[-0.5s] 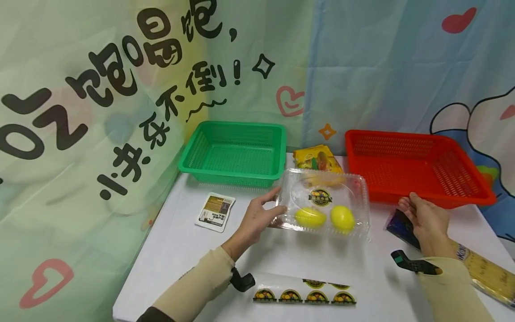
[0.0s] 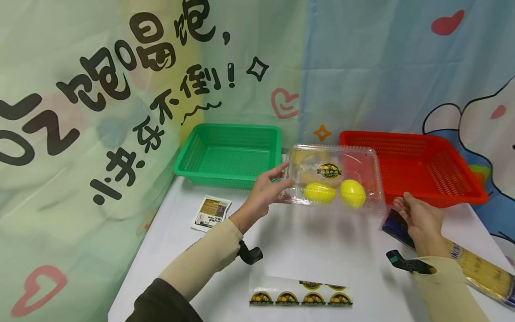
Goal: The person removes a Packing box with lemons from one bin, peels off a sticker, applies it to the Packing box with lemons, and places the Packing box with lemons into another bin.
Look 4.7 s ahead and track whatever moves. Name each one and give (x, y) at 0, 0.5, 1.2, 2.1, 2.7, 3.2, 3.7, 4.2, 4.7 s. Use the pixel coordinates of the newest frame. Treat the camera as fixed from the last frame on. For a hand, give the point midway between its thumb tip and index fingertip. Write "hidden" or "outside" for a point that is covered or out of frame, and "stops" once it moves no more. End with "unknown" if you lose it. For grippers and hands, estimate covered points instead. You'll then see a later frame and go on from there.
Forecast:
clear plastic box with lemons: (332, 177) (347, 161) (370, 147) (401, 152) (403, 159) (403, 162) (404, 164) stops
left hand: (297, 171) (310, 155) (333, 144) (365, 147) (372, 154) (373, 157) (377, 160) stops

